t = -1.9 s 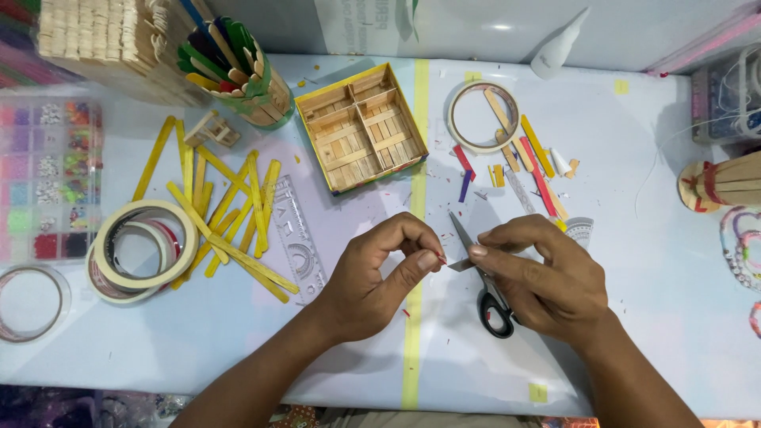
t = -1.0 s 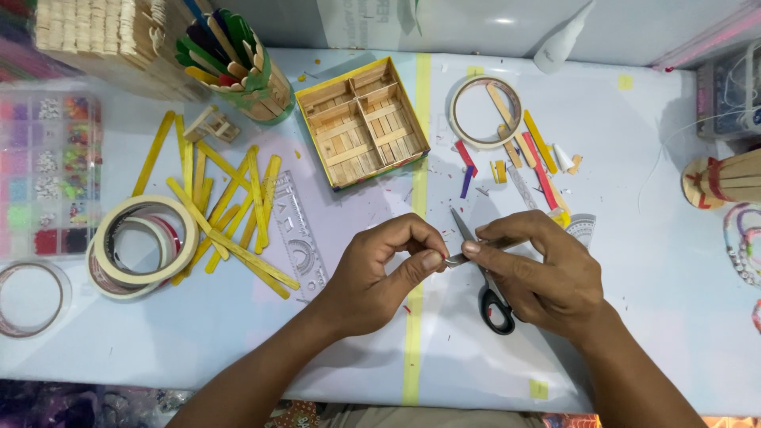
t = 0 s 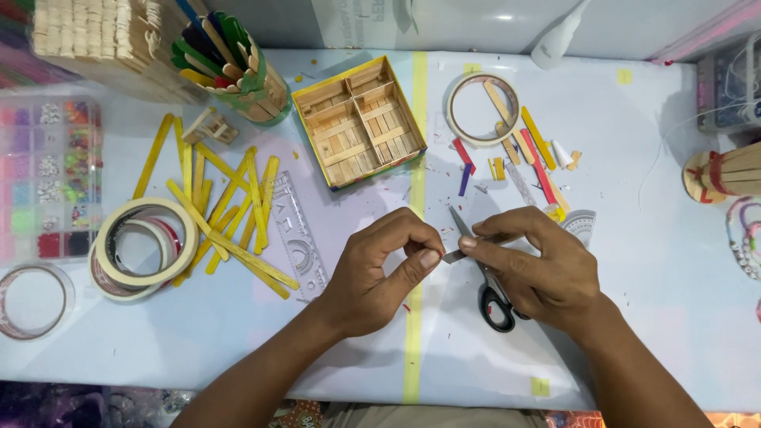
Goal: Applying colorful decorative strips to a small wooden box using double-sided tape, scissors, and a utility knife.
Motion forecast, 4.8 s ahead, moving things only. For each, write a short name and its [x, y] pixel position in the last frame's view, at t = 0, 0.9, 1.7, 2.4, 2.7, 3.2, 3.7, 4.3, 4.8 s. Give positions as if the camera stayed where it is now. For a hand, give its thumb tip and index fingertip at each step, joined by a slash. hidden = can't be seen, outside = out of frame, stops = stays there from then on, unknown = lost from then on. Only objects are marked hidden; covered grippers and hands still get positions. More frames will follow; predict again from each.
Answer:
yellow utility knife: [502, 238] [511, 243] [474, 238] [502, 259] hidden hidden hidden hidden hidden
tiny red decorative strip: [441, 254] [437, 252] [428, 231] [405, 217] [412, 224] [443, 215] [469, 216] [466, 224] [432, 235]
left hand: [432, 247]/[444, 254] [428, 243]/[438, 246] [423, 230]/[425, 232] [397, 218]/[398, 224] [406, 224]/[404, 229] [411, 240]/[405, 213] [420, 238]/[427, 241] [429, 246]/[412, 263] [431, 238]/[437, 232]
right hand: [484, 253]/[463, 248] [489, 245]/[482, 229] [467, 253]/[454, 220] [497, 259]/[498, 267] [467, 239]/[463, 231] [451, 221]/[447, 222] [476, 218]/[464, 228] [477, 227]/[469, 236] [471, 240]/[464, 251]

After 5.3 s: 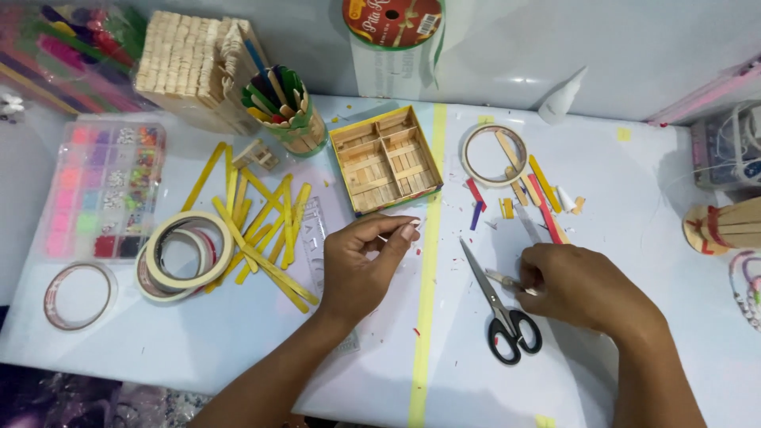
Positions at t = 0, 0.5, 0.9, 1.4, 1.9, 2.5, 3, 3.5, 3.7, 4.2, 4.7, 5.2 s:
yellow utility knife: [518, 287] [471, 282] [438, 267] [430, 246] [424, 191] [429, 201] [428, 194] [439, 199] [442, 202] [443, 201] [447, 210] [452, 203]
tiny red decorative strip: [416, 224] [413, 229] [422, 239] [417, 201] [404, 169] [407, 181] [404, 175] [398, 163] [400, 168] [402, 169] [406, 175] [403, 168]
left hand: [410, 230]/[416, 225] [408, 234]/[414, 230] [417, 242]/[425, 235] [413, 203]/[417, 195] [399, 178]/[407, 164] [402, 188]/[406, 179] [399, 183]/[403, 173] [391, 177]/[396, 163] [394, 179]/[399, 166] [394, 182]/[401, 169] [398, 179]/[405, 169] [399, 177]/[403, 166]
right hand: [528, 295]/[537, 298] [461, 250]/[455, 235] [437, 260]/[437, 248] [424, 222]/[426, 198] [423, 194]/[421, 156] [419, 203]/[424, 178] [419, 203]/[420, 169] [423, 195]/[423, 167] [421, 197]/[420, 164] [421, 195]/[418, 160] [422, 192]/[417, 165] [426, 190]/[423, 158]

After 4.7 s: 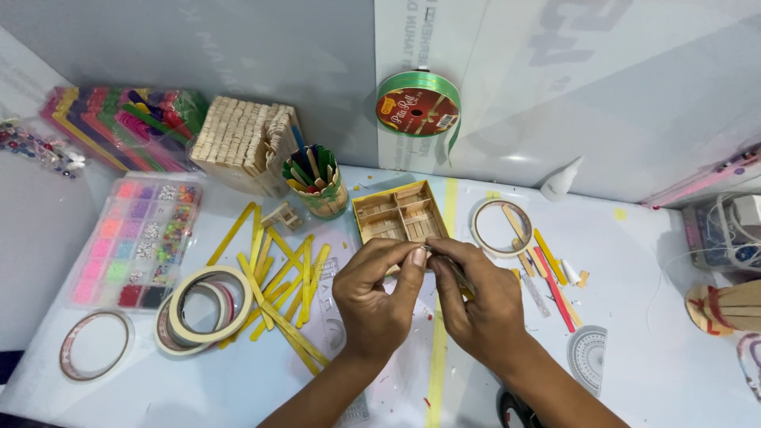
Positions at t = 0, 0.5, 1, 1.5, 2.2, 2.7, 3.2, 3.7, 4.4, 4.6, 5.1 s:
left hand: [418, 252]/[424, 244] [419, 250]/[422, 240] [416, 248]/[423, 240] [418, 248]/[425, 239] [419, 247]/[423, 237] [413, 245]/[419, 235] [414, 245]/[419, 236] [415, 242]/[418, 229] [417, 252]/[424, 247] [418, 251]/[424, 246] [423, 249]/[431, 247]
right hand: [438, 264]/[435, 240] [442, 262]/[440, 235] [448, 257]/[453, 229] [440, 255]/[443, 248] [436, 257]/[440, 252] [433, 260]/[434, 253] [434, 256]/[436, 248] [439, 248]/[435, 247] [445, 253]/[440, 237] [442, 252]/[437, 236] [439, 253]/[432, 238]

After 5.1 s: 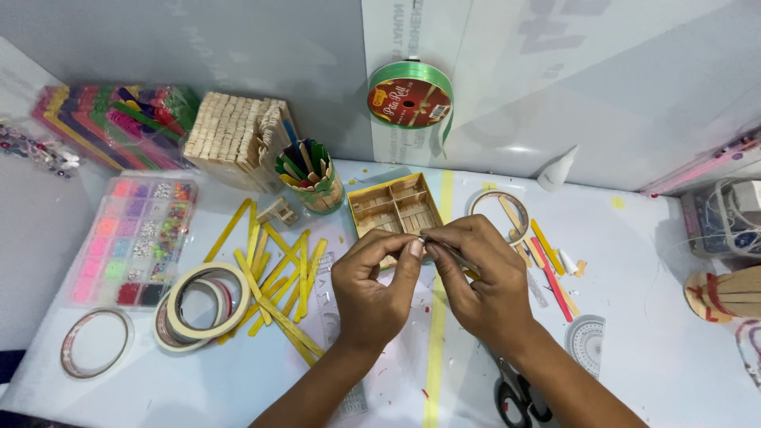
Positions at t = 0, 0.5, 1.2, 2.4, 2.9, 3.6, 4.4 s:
yellow utility knife: [466, 267] [474, 265] [446, 291] [447, 291] [447, 291] [458, 272] [468, 271]
left hand: [416, 240]/[424, 238] [408, 246]/[415, 252] [407, 244]/[415, 240] [408, 243]/[415, 238] [410, 244]/[416, 239] [409, 242]/[414, 236] [417, 246]/[423, 238]

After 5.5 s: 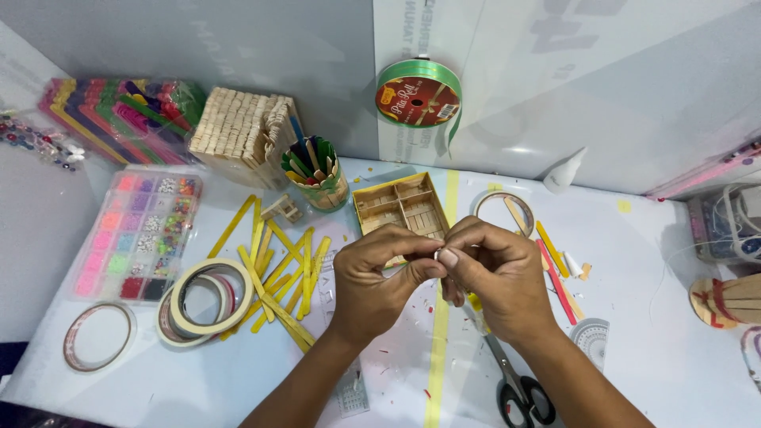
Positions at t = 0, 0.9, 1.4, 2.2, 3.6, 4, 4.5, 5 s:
yellow utility knife: [472, 300] [467, 293] [439, 334] [484, 348] stops
tiny red decorative strip: [436, 253] [432, 254] [407, 226] [414, 234] [438, 237] [436, 239] [434, 244] [441, 239]
left hand: [446, 264]/[438, 241] [445, 266]/[430, 244] [415, 235]/[409, 222] [412, 241]/[418, 228] [433, 246]/[433, 238] [435, 247]/[432, 240] [431, 250]/[426, 245] [430, 249]/[431, 248]
right hand: [444, 253]/[443, 259] [451, 253]/[450, 258] [432, 316]/[433, 314] [458, 252]/[438, 258] [453, 240]/[451, 229] [446, 239]/[440, 232] [442, 244]/[440, 234] [450, 236]/[449, 233]

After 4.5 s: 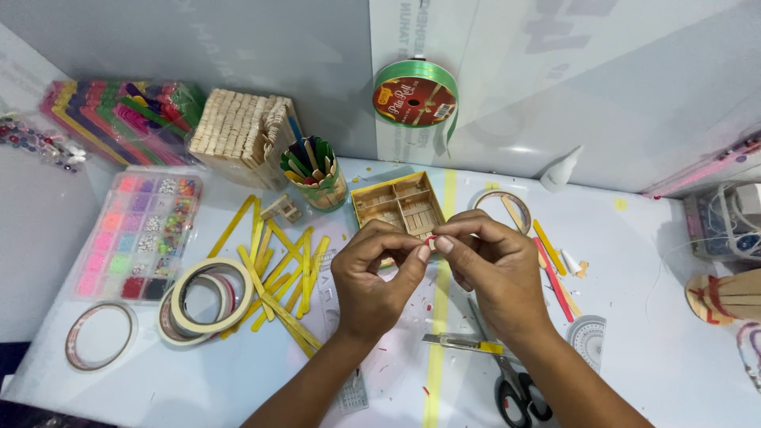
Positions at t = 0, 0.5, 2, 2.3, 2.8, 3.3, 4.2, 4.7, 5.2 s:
tiny red decorative strip: [430, 241] [438, 236] [406, 246] stops
wooden craft-stick box with compartments: [400, 213] [400, 213] [416, 242] [412, 243] [410, 242] [409, 242] [410, 243] [412, 243] [420, 240]
left hand: [428, 247]/[423, 242] [427, 246]/[428, 245] [400, 254]/[400, 255] [398, 253]/[398, 254] [397, 250]/[398, 255] [398, 250]/[397, 253] stops
right hand: [439, 241]/[437, 232] [447, 234]/[446, 230] [420, 242]/[422, 244] [419, 242]/[418, 247] [419, 243]/[415, 246] [419, 243]/[413, 240] [419, 243]/[415, 241] [418, 234]/[406, 237] [439, 270]/[428, 214]

